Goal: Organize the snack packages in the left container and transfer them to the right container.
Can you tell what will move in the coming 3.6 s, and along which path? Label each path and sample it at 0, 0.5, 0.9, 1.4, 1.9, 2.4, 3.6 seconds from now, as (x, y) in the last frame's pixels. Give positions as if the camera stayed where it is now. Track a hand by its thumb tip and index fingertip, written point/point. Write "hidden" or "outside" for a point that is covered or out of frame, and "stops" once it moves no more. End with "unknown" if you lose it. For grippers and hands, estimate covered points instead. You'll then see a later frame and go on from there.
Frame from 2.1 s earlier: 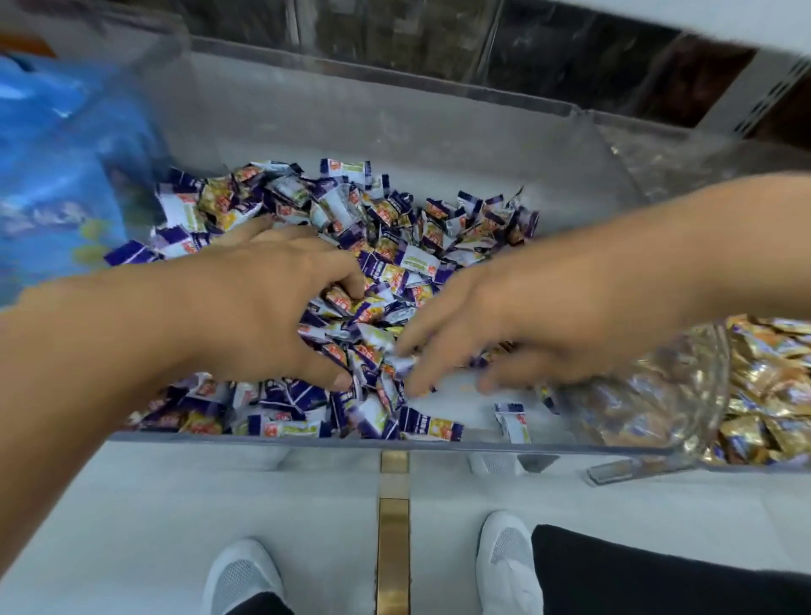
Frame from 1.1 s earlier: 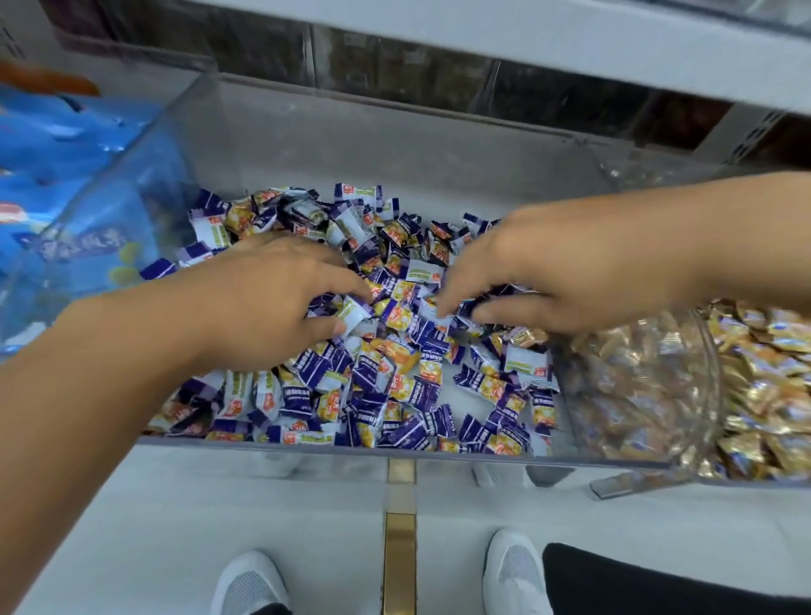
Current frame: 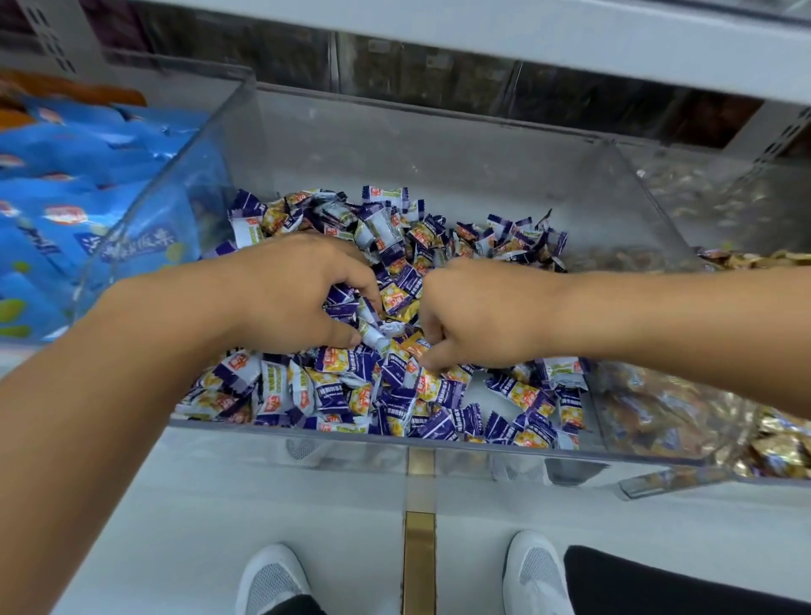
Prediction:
gold-wrapped candy: (416, 345) (520, 279) outside hidden hidden hidden hidden
pile of purple and white snack packets: (387, 330) (432, 318) (432, 318) (404, 313) (430, 315) stops
left hand: (371, 338)/(388, 303) (422, 346)/(440, 301) (478, 360)/(485, 299) (399, 347)/(394, 327) (392, 351)/(384, 324) (485, 344)/(481, 306) (385, 399)/(423, 325)
right hand: (416, 365)/(461, 352) (510, 319)/(527, 292) (806, 332)/outside (412, 344)/(410, 300) (468, 357)/(470, 346) (768, 341)/(792, 310) unknown

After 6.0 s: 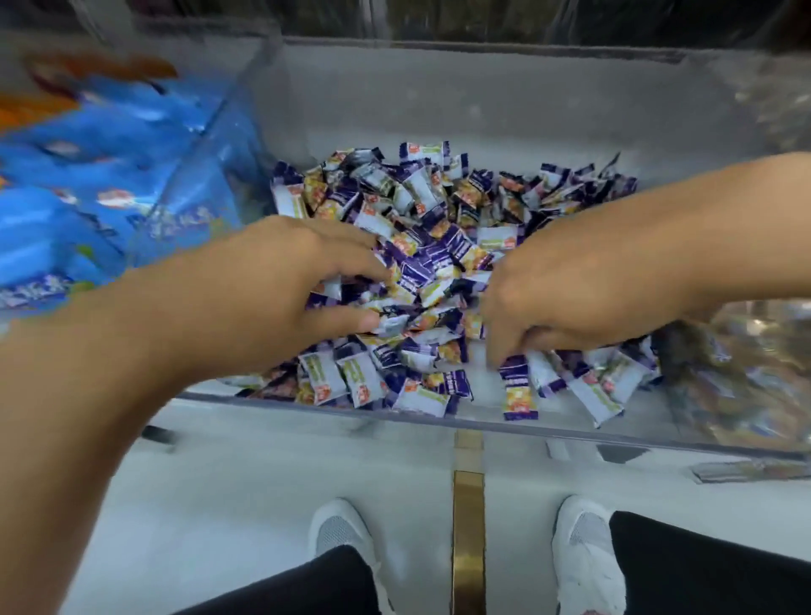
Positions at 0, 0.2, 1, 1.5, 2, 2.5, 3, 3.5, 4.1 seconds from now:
gold-wrapped candy: hidden hidden hidden hidden hidden hidden (498, 268) outside hidden
pile of purple and white snack packets: (431, 285) (401, 291) (425, 296) (446, 292) (434, 291) (438, 293) (433, 275) stops
left hand: (399, 346)/(402, 277) (352, 380)/(400, 279) (338, 308)/(378, 268) (353, 297)/(377, 239) (340, 339)/(323, 246) (348, 318)/(353, 227) (356, 317)/(364, 230) (428, 327)/(452, 269) (350, 321)/(359, 230)

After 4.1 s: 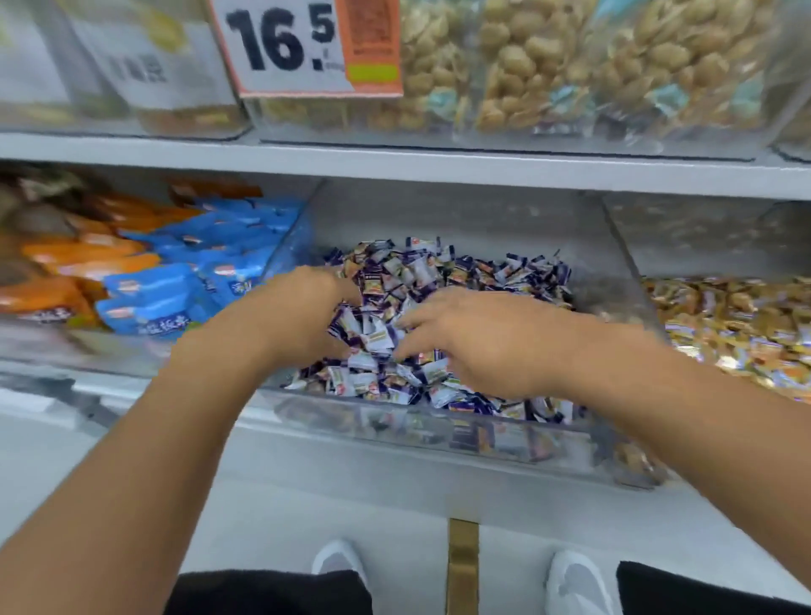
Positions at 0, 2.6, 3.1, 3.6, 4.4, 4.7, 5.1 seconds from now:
pile of purple and white snack packets: (418, 330) (420, 338) (424, 342) (424, 344) (438, 346) (441, 352) (427, 344)
left hand: (354, 356)/(365, 298) (256, 357)/(270, 332) (258, 361)/(282, 318) (285, 343)/(294, 300) (318, 333)/(312, 302) (297, 320)/(292, 283) (281, 330)/(300, 295)
right hand: (455, 342)/(388, 346) (408, 393)/(339, 418) (344, 393)/(278, 391) (395, 354)/(359, 377) (344, 312)/(312, 303) (374, 370)/(324, 353) (403, 372)/(357, 363)

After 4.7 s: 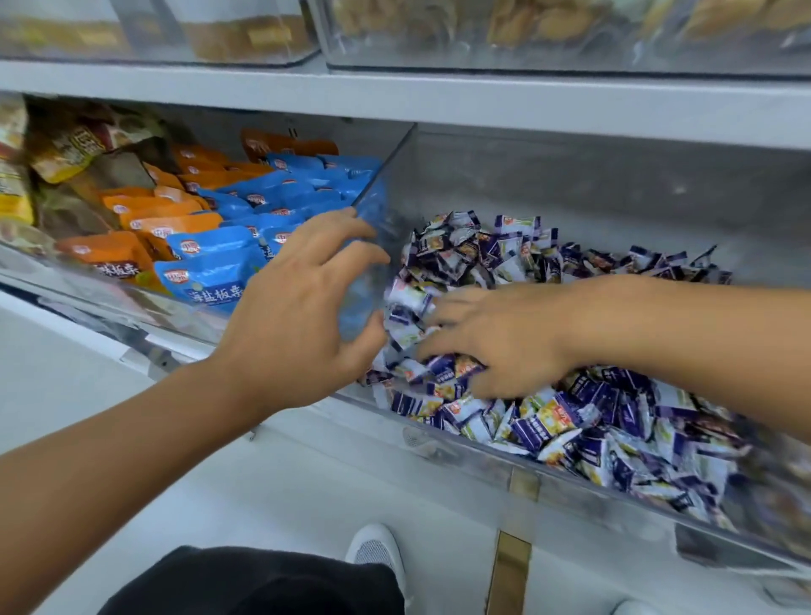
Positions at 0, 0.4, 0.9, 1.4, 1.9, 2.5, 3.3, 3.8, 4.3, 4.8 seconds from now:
pile of purple and white snack packets: (551, 368) (539, 361) (535, 369) (544, 341) (552, 358) (548, 361) (543, 375) (547, 377) (551, 374) (543, 376)
left hand: (379, 310)/(378, 262) (359, 321)/(385, 278) (367, 320)/(381, 289) (574, 390)/(552, 349) (491, 387)/(463, 343) (449, 317)/(448, 264) (471, 275)/(462, 249) (426, 300)/(425, 306) (467, 289)/(488, 274) (443, 303)/(442, 327)
right hand: (463, 379)/(405, 346) (506, 398)/(445, 373) (415, 314)/(452, 312) outside (671, 332)/(612, 300) (500, 402)/(456, 395) (562, 311)/(550, 329) (492, 269)/(479, 259) (551, 286)/(528, 300) (514, 290)/(492, 284)

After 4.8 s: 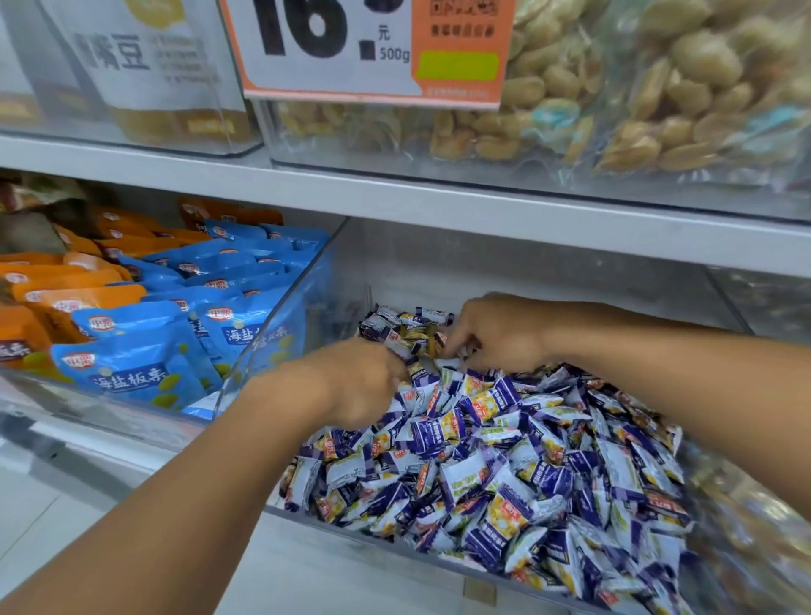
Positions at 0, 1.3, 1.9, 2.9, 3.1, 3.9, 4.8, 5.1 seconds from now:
gold-wrapped candy: hidden hidden hidden (418, 341) (426, 342) (571, 398) hidden hidden
pile of purple and white snack packets: (494, 450) (501, 464) (490, 466) (491, 467) (491, 467) (491, 467) (491, 467) (562, 473)
left hand: (390, 376)/(391, 401) (406, 382)/(391, 374) (401, 341)/(373, 353) (369, 343)/(373, 329) (382, 350)/(371, 325) (508, 380)/(504, 372) outside (546, 413)/(485, 340)
right hand: (460, 360)/(439, 353) (429, 361)/(437, 344) (453, 318)/(450, 324) (421, 351)/(405, 327) (429, 346)/(436, 336) (533, 403)/(526, 411) outside outside

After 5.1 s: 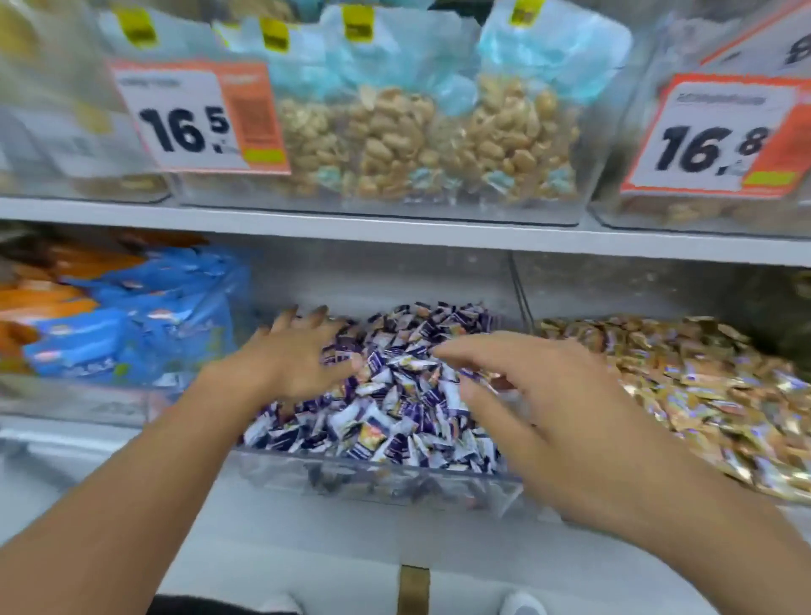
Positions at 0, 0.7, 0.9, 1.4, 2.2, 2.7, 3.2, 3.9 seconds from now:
pile of purple and white snack packets: (380, 393) (350, 405) (340, 405) (335, 403) (351, 395) (336, 394) stops
left hand: (365, 355)/(336, 318) (269, 368)/(249, 354) (281, 388)/(271, 359) (272, 373)/(269, 396) (294, 335)/(279, 324) (292, 335)/(264, 362) (324, 378)/(332, 348) (324, 413)/(333, 369)
right hand: (463, 376)/(428, 351) (306, 344)/(279, 359) (326, 356)/(310, 378) (346, 348)/(355, 347) (330, 298)/(345, 321) (376, 279)/(384, 295) (358, 286)/(372, 332) (332, 276)/(355, 323)

